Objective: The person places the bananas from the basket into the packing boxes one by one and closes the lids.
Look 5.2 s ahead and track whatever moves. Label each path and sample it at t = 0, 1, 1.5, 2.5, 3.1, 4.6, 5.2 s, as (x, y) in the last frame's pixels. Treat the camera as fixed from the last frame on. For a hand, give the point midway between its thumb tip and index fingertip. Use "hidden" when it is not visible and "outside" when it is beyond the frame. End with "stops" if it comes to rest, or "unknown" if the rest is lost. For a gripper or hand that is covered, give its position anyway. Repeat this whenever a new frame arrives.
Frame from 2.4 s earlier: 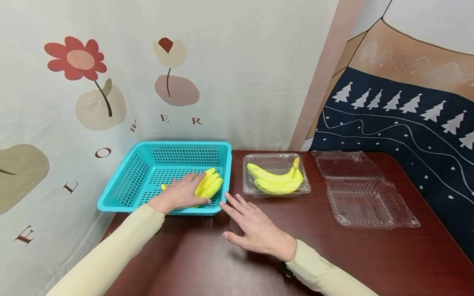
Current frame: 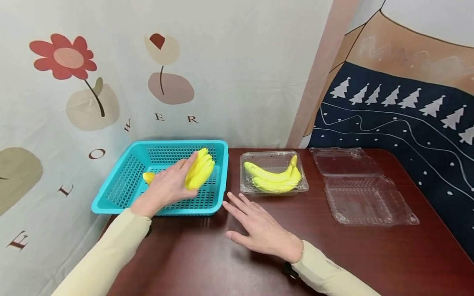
bunch of yellow bananas: (188, 174) (220, 170) (243, 177) (280, 191) (306, 194) (362, 200) (360, 203)
left hand: (189, 171) (225, 167) (248, 176) (285, 192) (311, 195) (364, 204) (362, 208)
right hand: (218, 219) (301, 200) (348, 192) (382, 191) (379, 193) (374, 200) (382, 202)

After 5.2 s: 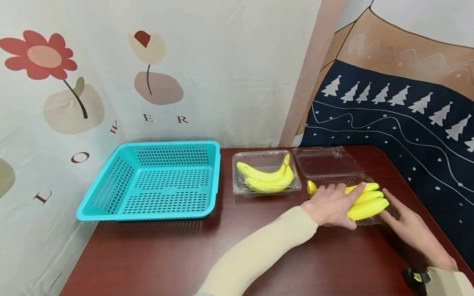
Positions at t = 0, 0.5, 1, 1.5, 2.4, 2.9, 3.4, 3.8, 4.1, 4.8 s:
bunch of yellow bananas: (353, 201) (349, 201) (347, 202) (348, 203) (347, 207) (350, 209) (352, 212) stops
clear plastic clamshell box: (346, 195) (346, 195) (346, 195) (346, 195) (346, 195) (346, 195) (345, 198) (348, 200) (350, 202) (354, 202)
left hand: (355, 206) (352, 206) (351, 208) (354, 205) (356, 205) (344, 205) (319, 204) (321, 209) (319, 204) (314, 186)
right hand: (374, 200) (373, 203) (374, 202) (373, 202) (374, 203) (375, 203) (374, 197) (378, 198) (382, 194) (368, 170)

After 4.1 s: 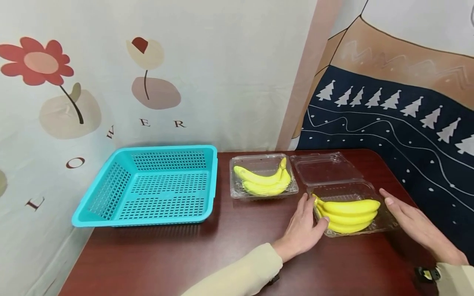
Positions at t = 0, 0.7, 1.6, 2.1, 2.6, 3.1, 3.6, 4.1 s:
clear plastic clamshell box: (345, 203) (347, 203) (346, 200) (347, 198) (349, 196) (351, 195) stops
left hand: (316, 206) (311, 188) (310, 182) (313, 181) (313, 173) (310, 169) (314, 171) (314, 175)
right hand: (378, 195) (363, 172) (354, 169) (358, 165) (367, 159) (371, 157) (373, 160) (384, 166)

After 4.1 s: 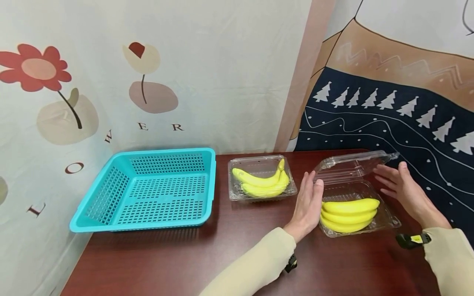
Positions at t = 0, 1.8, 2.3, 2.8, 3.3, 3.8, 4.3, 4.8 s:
left hand: (312, 176) (323, 202) (324, 207) (322, 209) (320, 209) (320, 209) (319, 209) (316, 206)

